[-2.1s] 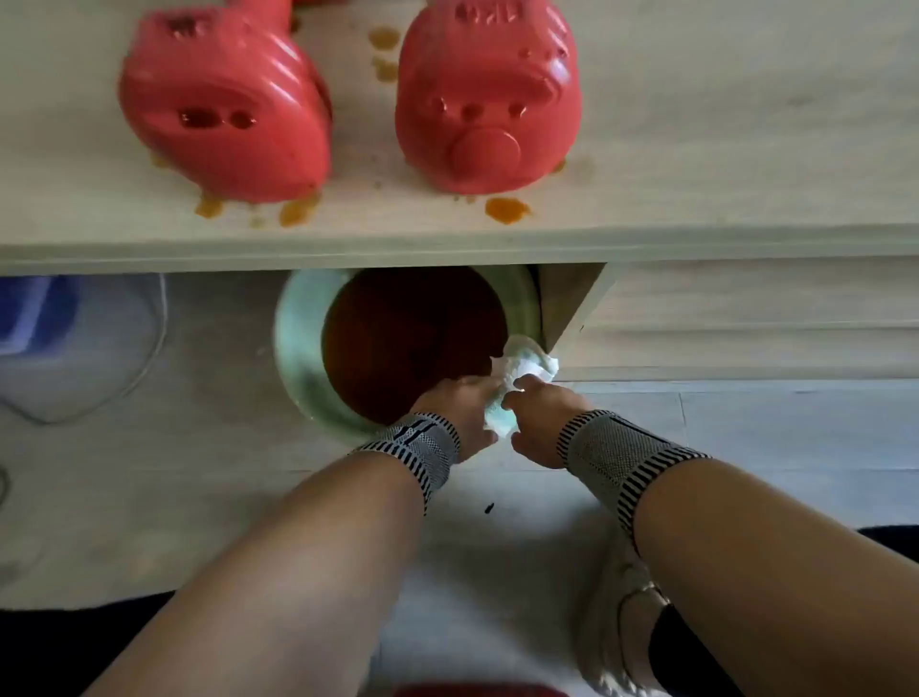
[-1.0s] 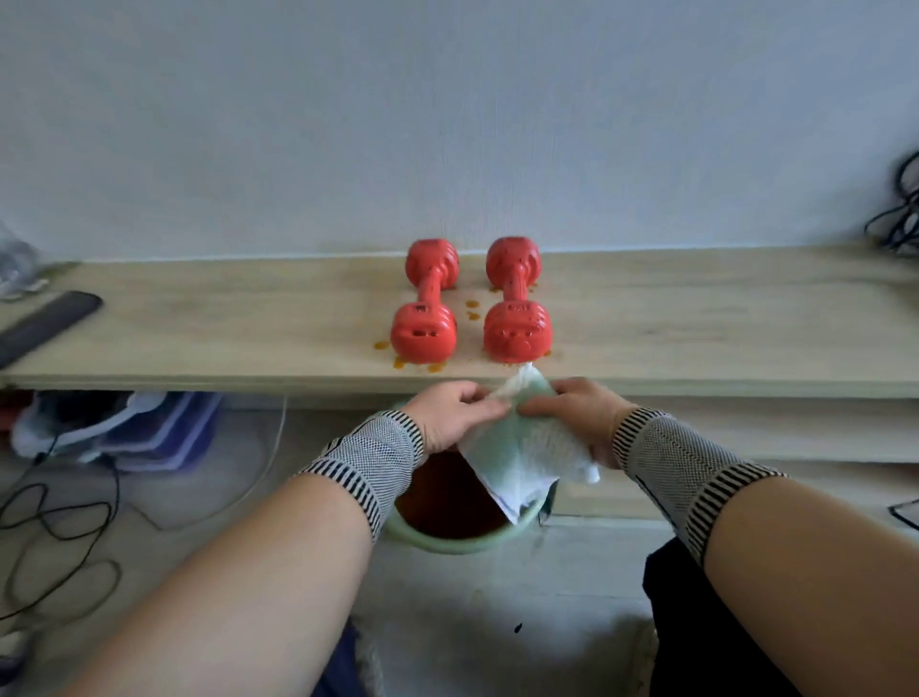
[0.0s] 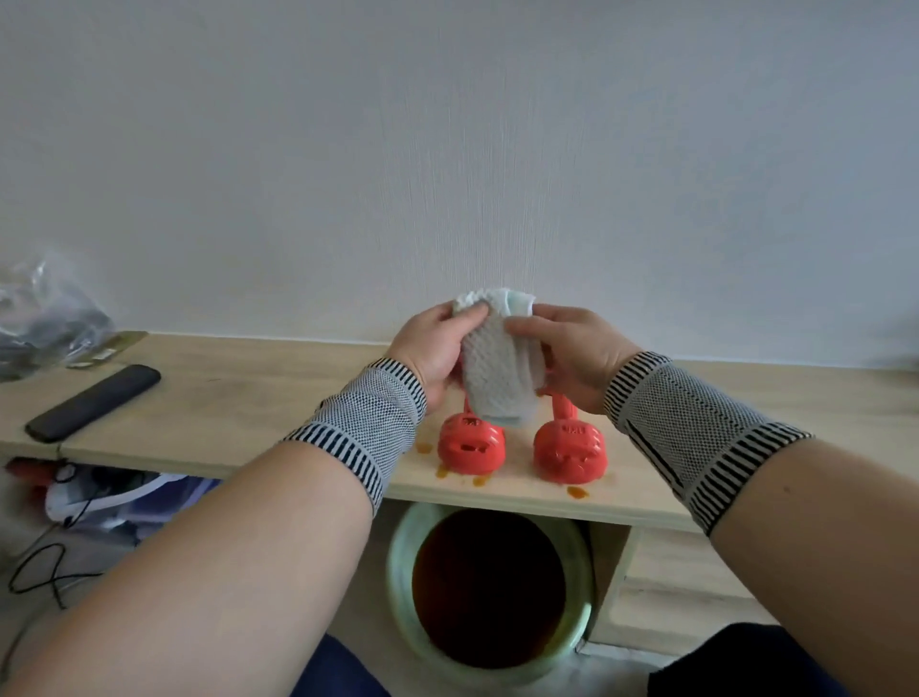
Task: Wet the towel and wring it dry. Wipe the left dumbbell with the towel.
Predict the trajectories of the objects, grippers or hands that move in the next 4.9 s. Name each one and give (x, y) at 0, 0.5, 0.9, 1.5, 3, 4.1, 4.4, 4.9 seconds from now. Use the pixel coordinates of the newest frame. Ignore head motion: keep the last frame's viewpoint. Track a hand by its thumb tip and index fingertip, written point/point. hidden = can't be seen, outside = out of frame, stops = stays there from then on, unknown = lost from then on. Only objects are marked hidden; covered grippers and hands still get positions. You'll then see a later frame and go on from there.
white and green towel: (498, 354) (547, 329) (474, 399) (481, 378) (486, 396) (486, 394) (473, 385) (474, 404)
left hand: (487, 307)/(495, 310) (445, 363)/(449, 361) (436, 389)/(452, 385) (451, 390)/(462, 386) (454, 392)/(462, 386) (473, 401)/(466, 390) (436, 412)/(468, 390) (437, 403)/(458, 393)
right hand: (501, 325)/(493, 325) (535, 307)/(541, 301) (485, 391)/(461, 396) (493, 376)/(464, 377) (494, 389)/(479, 400) (489, 392)/(479, 400) (474, 380)/(461, 390) (477, 399)/(461, 409)

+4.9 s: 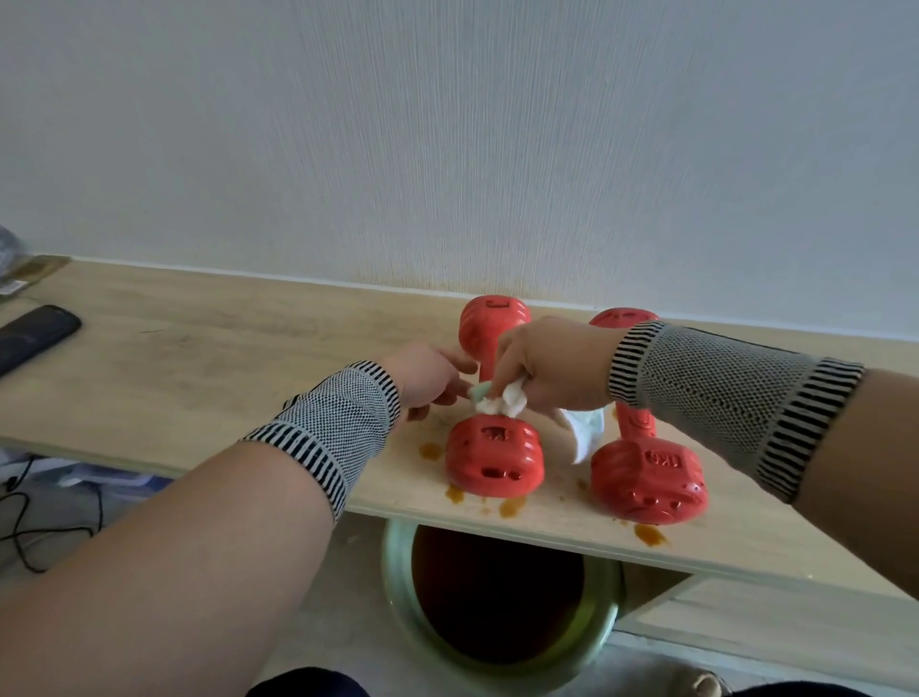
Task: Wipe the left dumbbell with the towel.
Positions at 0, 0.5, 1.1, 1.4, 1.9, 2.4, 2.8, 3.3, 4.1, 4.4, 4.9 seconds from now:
white and green towel: (505, 400) (542, 403) (525, 406) (486, 370) (476, 392) (501, 394) (506, 373) (492, 349) (498, 353) (517, 411) (482, 411)
red dumbbell: (494, 392) (492, 392) (481, 384) (462, 384) (461, 383) (461, 387) (469, 386) (471, 385) (475, 386) (476, 382) (447, 389)
left hand: (450, 386)/(478, 372) (508, 368)/(487, 380) (485, 380)/(482, 385) (457, 380)/(460, 379) (435, 392)/(457, 378) (444, 393)/(458, 384) (476, 398)/(477, 394) (437, 399)/(471, 383) (482, 393)/(484, 384) (445, 389)/(482, 376) (420, 397)/(459, 385)
right hand: (511, 394)/(487, 405) (528, 387)/(523, 385) (519, 398)/(517, 410) (480, 360)/(467, 363) (477, 389)/(455, 399) (490, 378)/(473, 384) (481, 350)/(470, 344) (483, 351)/(477, 348) (485, 349)/(473, 340) (499, 394)/(489, 406) (460, 386)/(454, 400)

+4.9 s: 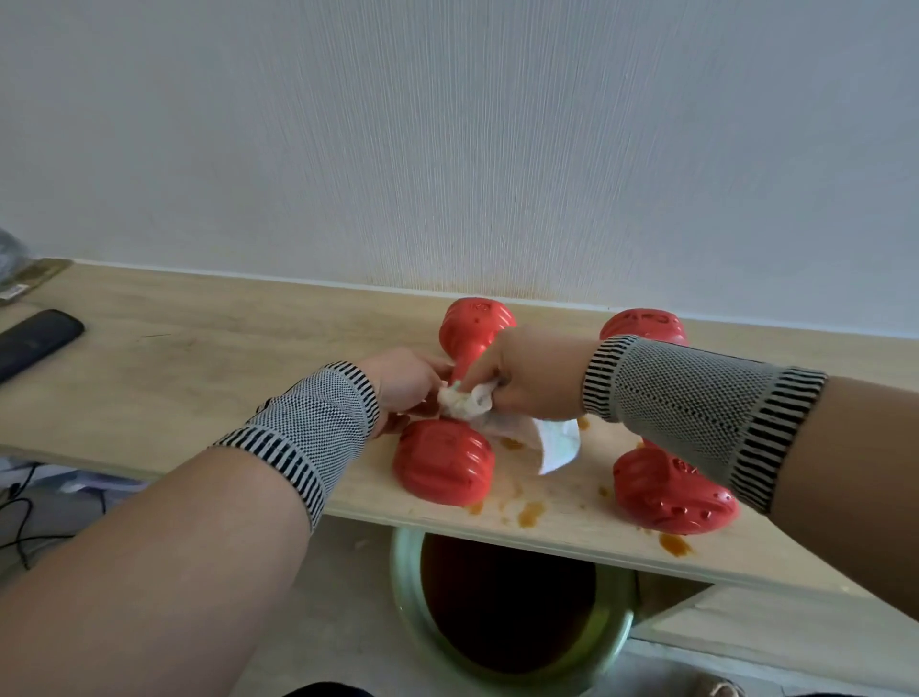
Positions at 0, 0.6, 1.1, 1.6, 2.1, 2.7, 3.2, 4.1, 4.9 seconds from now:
white and green towel: (498, 417) (491, 358) (526, 361) (505, 372) (504, 358) (541, 407) (524, 415) (516, 406) (546, 398)
red dumbbell: (461, 394) (463, 393) (499, 390) (477, 389) (475, 389) (495, 387) (470, 385) (464, 390) (478, 386)
left hand: (432, 403)/(472, 390) (442, 394)/(454, 392) (514, 402)/(505, 400) (431, 402)/(473, 388) (464, 390)/(468, 391) (488, 397)/(501, 393) (448, 401)/(472, 385) (456, 396)/(469, 389) (495, 400)/(489, 387)
right hand: (476, 391)/(469, 405) (484, 356)/(480, 354) (505, 350)/(493, 345) (492, 357)/(493, 368) (488, 351)/(487, 350) (527, 386)/(521, 400) (508, 394)/(485, 403) (492, 386)/(493, 381) (531, 376)/(522, 378)

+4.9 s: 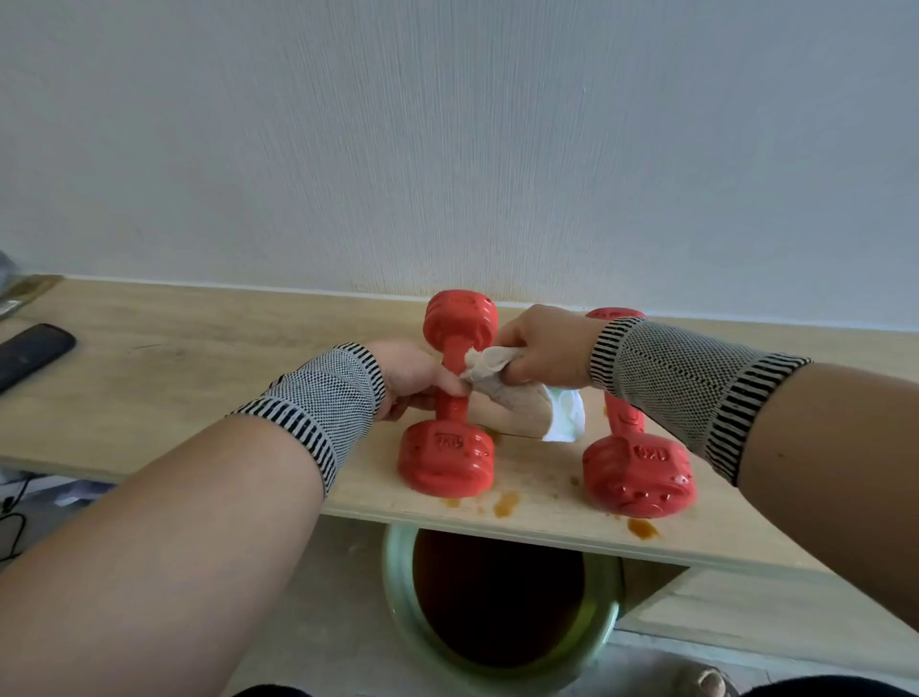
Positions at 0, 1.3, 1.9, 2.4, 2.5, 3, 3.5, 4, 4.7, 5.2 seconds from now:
white and green towel: (518, 394) (497, 391) (492, 393) (459, 433) (482, 411) (477, 422) (437, 467) (473, 435) (477, 428) (501, 452)
red dumbbell: (454, 385) (415, 324) (425, 323) (400, 341) (410, 342) (397, 353) (398, 356) (379, 377) stops
left hand: (470, 397)/(465, 385) (437, 321)/(434, 311) (444, 325)/(447, 319) (424, 340)/(426, 333) (430, 344)/(435, 337) (416, 347)/(418, 344) (425, 352)/(424, 341) (421, 335)/(409, 357) (422, 353)/(409, 374) (417, 352)/(409, 375)
right hand: (503, 374)/(495, 376) (478, 378)/(459, 387) (491, 377)/(465, 378) (481, 426)/(440, 419) (490, 400)/(460, 397) (488, 408)/(451, 410) (451, 451)/(407, 460) (481, 416)/(448, 425) (474, 415)/(442, 429) (492, 417)/(465, 449)

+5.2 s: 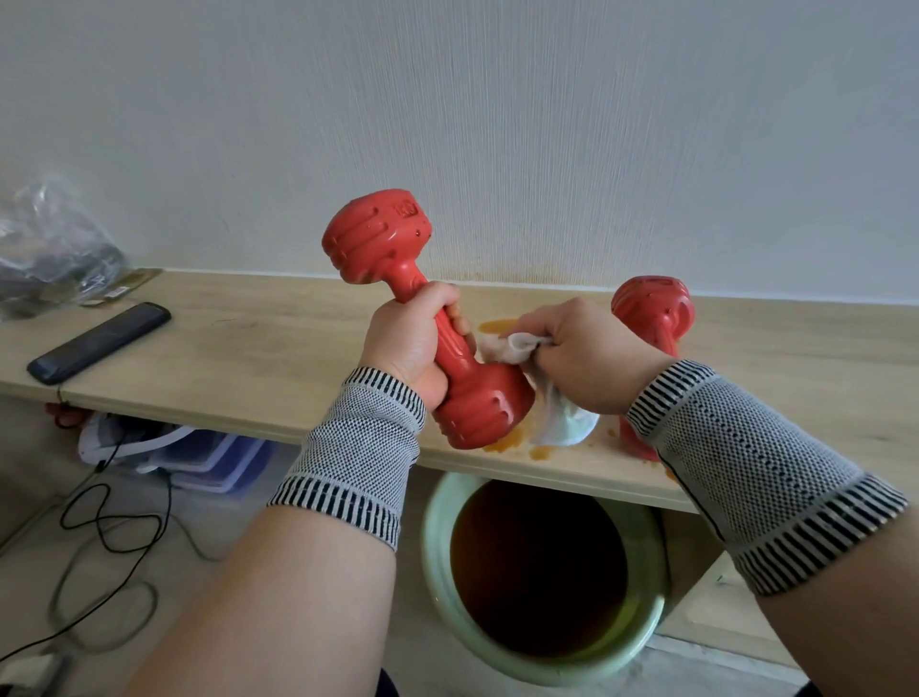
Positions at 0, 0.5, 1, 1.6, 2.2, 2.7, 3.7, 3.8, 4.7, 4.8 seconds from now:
white and green towel: (538, 374) (547, 363) (529, 363) (519, 353) (547, 356) (545, 344) (533, 337) (499, 350) (543, 367) (535, 358)
red dumbbell: (428, 316) (431, 317) (395, 319) (384, 324) (395, 321) (408, 310) (415, 283) (421, 286) (426, 310) (417, 314)
left hand: (463, 293)/(456, 305) (464, 285)/(447, 293) (418, 285)/(404, 296) (406, 291)/(389, 300) (414, 286)/(403, 295) (419, 287)/(416, 280) (432, 265)/(426, 265) (443, 271)/(434, 270) (443, 289)/(441, 295) (431, 292)/(432, 298)
right hand: (531, 347)/(505, 366) (535, 341)/(500, 355) (522, 340)/(468, 338) (519, 331)/(470, 323) (525, 319)/(525, 352) (533, 313)/(507, 322) (529, 319)/(497, 326) (515, 338)/(472, 344) (533, 335)/(499, 347) (532, 330)/(487, 334)

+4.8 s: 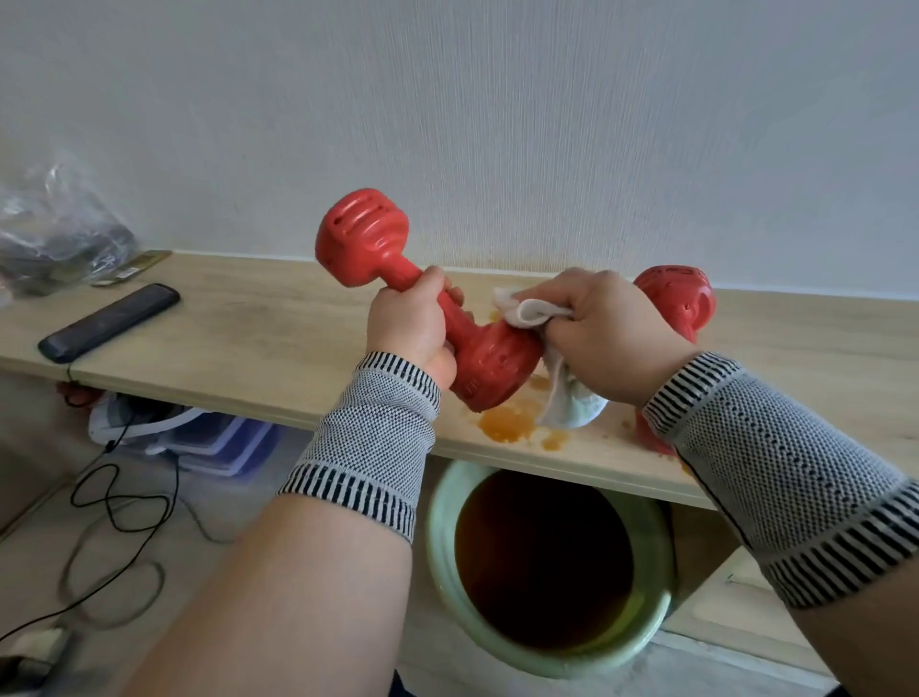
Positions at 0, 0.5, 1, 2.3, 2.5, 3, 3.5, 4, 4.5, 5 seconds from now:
white and green towel: (551, 345) (486, 349) (522, 329) (508, 330) (562, 345) (559, 334) (560, 335) (552, 330) (536, 317) (533, 321)
red dumbbell: (429, 297) (398, 308) (415, 306) (412, 310) (423, 300) (427, 296) (424, 297) (421, 289) (415, 295) (419, 299)
left hand: (445, 275)/(446, 282) (415, 287)/(420, 292) (434, 289)/(433, 284) (419, 280)/(418, 285) (427, 264)/(430, 272) (432, 260)/(432, 270) (425, 258)/(431, 270) (435, 273)/(435, 264) (432, 275)/(432, 277) (437, 282)/(433, 279)
right hand: (549, 315)/(502, 319) (504, 329)/(464, 342) (543, 305)/(496, 309) (533, 316)/(484, 323) (562, 310)/(548, 328) (557, 305)/(533, 307) (553, 304)/(533, 307) (569, 309)/(545, 316) (533, 296)/(500, 296) (552, 309)/(505, 304)

